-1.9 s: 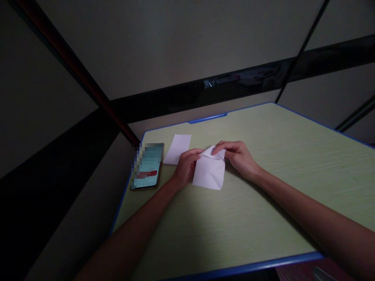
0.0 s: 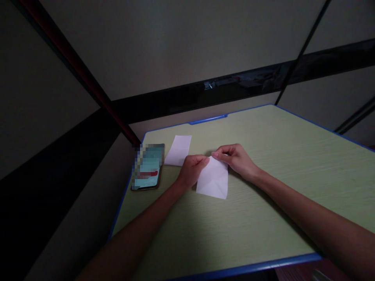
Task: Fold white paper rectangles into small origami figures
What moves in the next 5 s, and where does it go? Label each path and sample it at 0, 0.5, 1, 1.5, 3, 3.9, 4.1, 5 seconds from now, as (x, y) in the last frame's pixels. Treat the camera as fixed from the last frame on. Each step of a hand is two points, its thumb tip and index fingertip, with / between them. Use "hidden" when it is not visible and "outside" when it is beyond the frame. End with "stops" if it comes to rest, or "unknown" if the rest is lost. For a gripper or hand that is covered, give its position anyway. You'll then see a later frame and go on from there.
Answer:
creased white origami paper: (213, 177) (214, 170) (211, 167) (219, 173) (214, 177) (210, 174) (209, 174) (213, 178)
left hand: (210, 159)/(205, 170) (207, 155)/(202, 167) (205, 153)/(203, 162) (211, 159)/(208, 171) (211, 165)/(211, 167) (208, 162)/(208, 162) (208, 163)/(207, 162) (212, 161)/(208, 167)
right hand: (211, 155)/(214, 161) (222, 142)/(217, 147) (222, 150)/(216, 142) (218, 155)/(213, 153) (211, 157)/(214, 159) (211, 159)/(214, 161) (211, 159)/(214, 161) (211, 159)/(213, 158)

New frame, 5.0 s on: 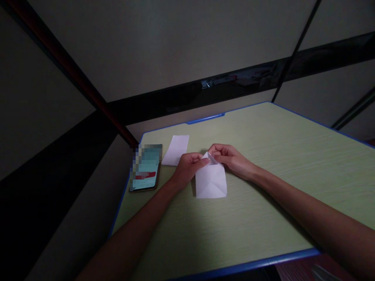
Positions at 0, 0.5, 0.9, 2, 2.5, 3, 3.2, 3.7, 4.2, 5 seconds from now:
creased white origami paper: (211, 177) (208, 171) (213, 174) (212, 179) (208, 173) (203, 161) (208, 156) (212, 152) stops
left hand: (210, 160)/(206, 166) (204, 154)/(203, 162) (210, 160)/(208, 163) (210, 161)/(204, 168) (203, 153)/(198, 164) (195, 148)/(193, 154) (201, 152)/(196, 153) (209, 158)/(209, 158) (211, 158)/(208, 166) (205, 154)/(200, 162)
right hand: (209, 159)/(210, 157) (209, 155)/(214, 158) (210, 156)/(212, 151) (206, 156)/(213, 164) (207, 154)/(216, 161) (209, 162)/(213, 151) (215, 150)/(221, 139) (214, 150)/(219, 141) (214, 148)/(218, 142) (209, 157)/(207, 151)

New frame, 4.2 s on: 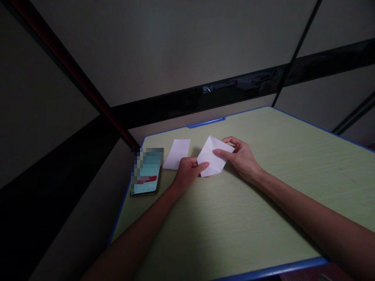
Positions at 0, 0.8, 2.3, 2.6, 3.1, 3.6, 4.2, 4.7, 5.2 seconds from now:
creased white origami paper: (213, 156) (211, 157) (216, 166) (209, 159) (210, 155) (210, 158) (208, 157) (209, 162) (209, 161)
left hand: (212, 163)/(209, 170) (206, 158)/(201, 166) (205, 157)/(205, 168) (201, 155)/(202, 164) (203, 154)/(203, 163) (210, 158)/(208, 166) stops
right hand: (215, 153)/(219, 147) (210, 161)/(208, 156) (223, 161)/(219, 162) (216, 161)/(211, 148) (210, 159)/(213, 143) (210, 158)/(213, 157) (208, 158)/(213, 156) (207, 164)/(211, 163) (210, 157)/(214, 156)

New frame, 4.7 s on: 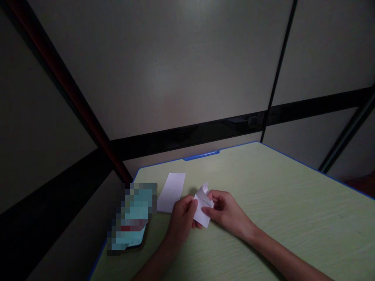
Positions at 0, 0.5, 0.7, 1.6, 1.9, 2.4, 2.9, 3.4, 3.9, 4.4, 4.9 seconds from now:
creased white origami paper: (203, 207) (203, 205) (206, 207) (209, 207) (209, 210) (204, 204) (209, 209) (199, 205) (207, 215) stops
left hand: (200, 200)/(200, 211) (202, 201)/(202, 209) (205, 203)/(202, 215) (206, 204)/(207, 208) (206, 205)/(208, 209) (202, 203)/(204, 206) (209, 213)/(207, 213) (195, 197)/(197, 206) (203, 205)/(197, 216) (202, 204)/(202, 215) (203, 205)/(205, 211)
right hand: (201, 210)/(205, 209) (203, 201)/(209, 199) (202, 206)/(213, 190) (207, 205)/(210, 205) (209, 209)/(208, 207) (210, 192)/(209, 201) (202, 201)/(208, 205) (202, 210)/(201, 199) (206, 206)/(203, 201) (210, 206)/(214, 213) (211, 204)/(210, 210)

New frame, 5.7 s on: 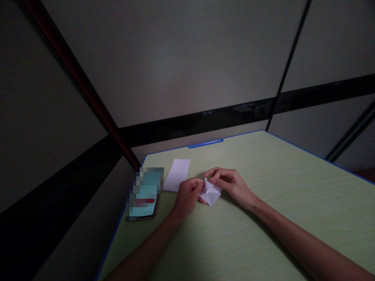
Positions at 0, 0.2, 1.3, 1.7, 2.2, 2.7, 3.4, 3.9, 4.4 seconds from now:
left hand: (207, 182)/(207, 189) (209, 183)/(209, 192) (204, 179)/(205, 187) (202, 180)/(204, 184) (203, 182)/(206, 182) (203, 182)/(206, 183) (208, 185)/(211, 189) (205, 183)/(208, 186) (206, 183)/(207, 187)
right hand: (210, 182)/(213, 187) (209, 184)/(212, 183) (208, 180)/(216, 191) (205, 186)/(211, 186) (208, 190)/(203, 180) (206, 192)/(204, 184) (208, 180)/(213, 182) (207, 182)/(211, 190) (207, 189)/(214, 193)

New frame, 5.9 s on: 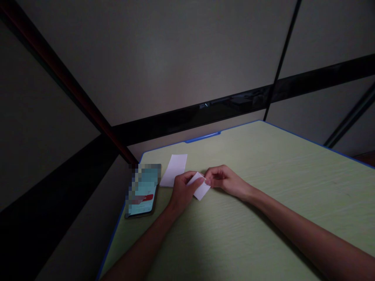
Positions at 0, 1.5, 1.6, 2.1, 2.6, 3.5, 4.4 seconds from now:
creased white origami paper: (200, 186) (201, 188) (201, 187) (204, 190) (199, 185) (198, 178) (200, 184)
left hand: (204, 178)/(204, 179) (201, 176)/(201, 182) (201, 176)/(201, 182) (203, 178)/(202, 184) (195, 173)/(196, 179) (200, 174)/(199, 182) (203, 177)/(202, 186)

